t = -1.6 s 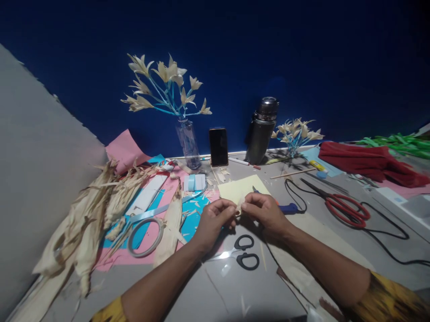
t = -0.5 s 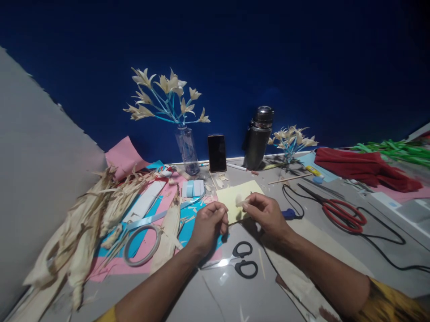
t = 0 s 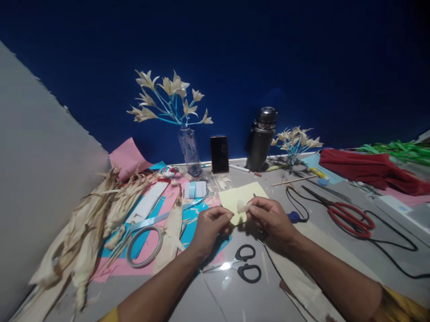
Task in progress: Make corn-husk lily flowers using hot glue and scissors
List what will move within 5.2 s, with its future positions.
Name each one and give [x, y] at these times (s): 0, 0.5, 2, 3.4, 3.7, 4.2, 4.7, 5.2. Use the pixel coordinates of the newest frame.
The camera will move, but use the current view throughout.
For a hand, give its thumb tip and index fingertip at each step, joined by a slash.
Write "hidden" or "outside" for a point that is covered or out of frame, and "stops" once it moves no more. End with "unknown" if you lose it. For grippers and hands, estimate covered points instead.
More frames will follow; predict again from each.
small corn-husk flower: [242, 207] [241, 208] [245, 214] [250, 207] [249, 208] [243, 210] [238, 218] [238, 221]
thin corn-husk strip: hidden hidden hidden hidden hidden [222, 222] [233, 229] [235, 237]
left hand: [232, 214]/[232, 218] [219, 202]/[217, 204] [169, 253]/[171, 261] [226, 243]/[227, 243] [225, 235]/[225, 242] [230, 226]/[223, 221] [240, 234]/[233, 226] [234, 234]/[237, 240]
right hand: [248, 208]/[249, 215] [246, 210]/[249, 215] [249, 213]/[254, 216] [255, 206]/[259, 207] [254, 206]/[258, 209] [248, 211]/[252, 214] [244, 218]/[246, 221] [243, 220]/[246, 223]

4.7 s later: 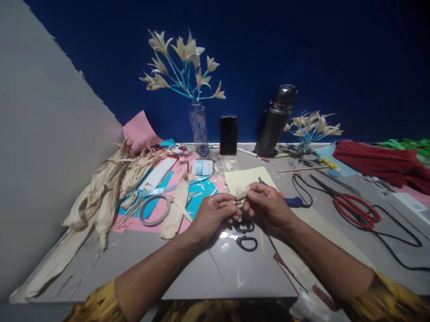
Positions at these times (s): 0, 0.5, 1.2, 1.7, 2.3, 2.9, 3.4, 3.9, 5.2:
small corn-husk flower: [241, 194] [241, 196] [240, 195] [238, 197] [239, 198] [238, 193] [237, 195] [236, 196] [232, 198]
thin corn-husk strip: [235, 203] [237, 210] [238, 207] [239, 206] [237, 206] [228, 196] [232, 201] [230, 199] hidden
left hand: [242, 208]/[236, 201] [236, 208]/[238, 213] [243, 206]/[239, 213] [242, 206]/[239, 214] [239, 208]/[235, 214] [232, 200]/[227, 199] [235, 203]/[230, 202] [235, 204]/[227, 194] [236, 202]/[229, 207]
right hand: [247, 193]/[249, 197] [246, 194]/[249, 198] [245, 195]/[247, 198] [244, 196]/[247, 200] [244, 197]/[246, 201] [242, 193]/[244, 198] [242, 194]/[245, 199] [242, 195]/[244, 200] [236, 206]/[238, 206]

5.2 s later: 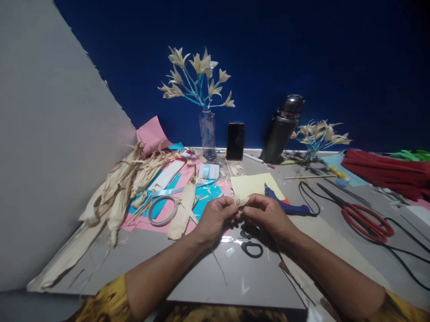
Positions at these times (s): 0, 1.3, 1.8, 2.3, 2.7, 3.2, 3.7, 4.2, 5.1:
small corn-husk flower: [239, 202] [243, 206] [242, 210] [243, 215] [241, 205] [242, 204] [245, 206] [241, 204] [241, 198]
right hand: [243, 210]/[244, 210] [240, 210]/[244, 213] [245, 211]/[240, 203] [248, 210]/[247, 212] [250, 206]/[250, 193] [239, 212]/[244, 209] [242, 211]/[246, 211] [243, 210]/[244, 208] [255, 192]/[254, 197]

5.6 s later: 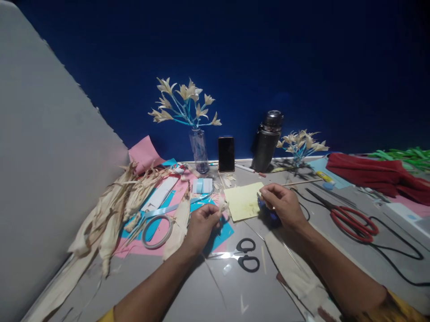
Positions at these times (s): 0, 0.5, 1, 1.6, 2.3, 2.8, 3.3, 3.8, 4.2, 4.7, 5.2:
small corn-husk flower: [222, 207] [216, 202] [232, 210] [238, 219] [228, 206] [232, 209] [233, 212] [233, 211] [232, 211] [232, 211] [228, 209]
blue hot glue gun: [265, 207] [265, 209] [273, 204] [281, 198] [266, 206] [266, 209] [265, 214] stops
left hand: [223, 213]/[219, 215] [220, 206]/[213, 213] [232, 215]/[226, 220] [235, 226]/[232, 229] [227, 211]/[224, 214] [231, 217]/[229, 219] [232, 219]/[229, 221] [232, 219]/[230, 220] [232, 219]/[229, 220] [231, 217]/[228, 219] [230, 216]/[226, 219]

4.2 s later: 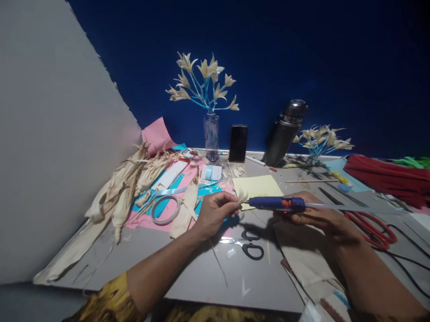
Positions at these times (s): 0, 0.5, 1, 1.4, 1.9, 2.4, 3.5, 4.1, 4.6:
small corn-husk flower: [242, 198] [241, 197] [237, 196] [236, 192] [238, 195] [242, 197] [249, 208] stops
blue hot glue gun: [277, 204] [277, 204] [276, 205] [273, 197] [275, 199] [287, 201] stops
left hand: [241, 205]/[237, 206] [241, 203]/[237, 205] [239, 202]/[235, 204] [237, 198]/[230, 200] [236, 201]/[233, 203] [240, 205]/[236, 205] [247, 213]/[244, 215] [245, 209]/[244, 214] [251, 215]/[245, 217]
right hand: [289, 221]/[284, 222] [289, 217]/[284, 219] [286, 219]/[285, 222] [281, 209]/[275, 202] [283, 210]/[283, 203] [269, 202]/[266, 200] [249, 215]/[251, 218] [248, 213]/[248, 219] [251, 214]/[251, 216]

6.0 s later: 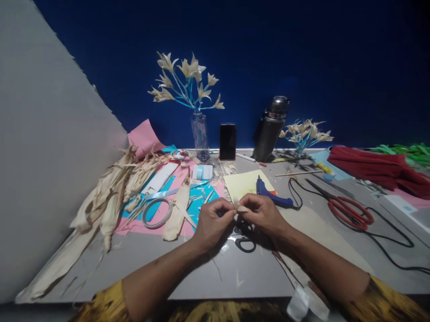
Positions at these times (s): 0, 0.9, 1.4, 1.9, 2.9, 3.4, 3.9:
small corn-husk flower: [238, 206] [239, 206] [237, 206] [228, 196] [203, 183] [212, 185] [220, 193]
corn-husk petal: hidden hidden hidden hidden hidden [231, 179] [228, 196]
left hand: [236, 211]/[236, 217] [238, 212]/[233, 213] [237, 212]/[232, 215] [226, 201]/[222, 205] [205, 185]/[203, 191] [211, 187]/[209, 188] [222, 195]/[218, 197]
right hand: [239, 212]/[241, 213] [238, 212]/[240, 211] [236, 211]/[239, 213] [244, 202]/[243, 204] [230, 164]/[228, 164] [229, 178]/[237, 183] [227, 191]/[230, 197]

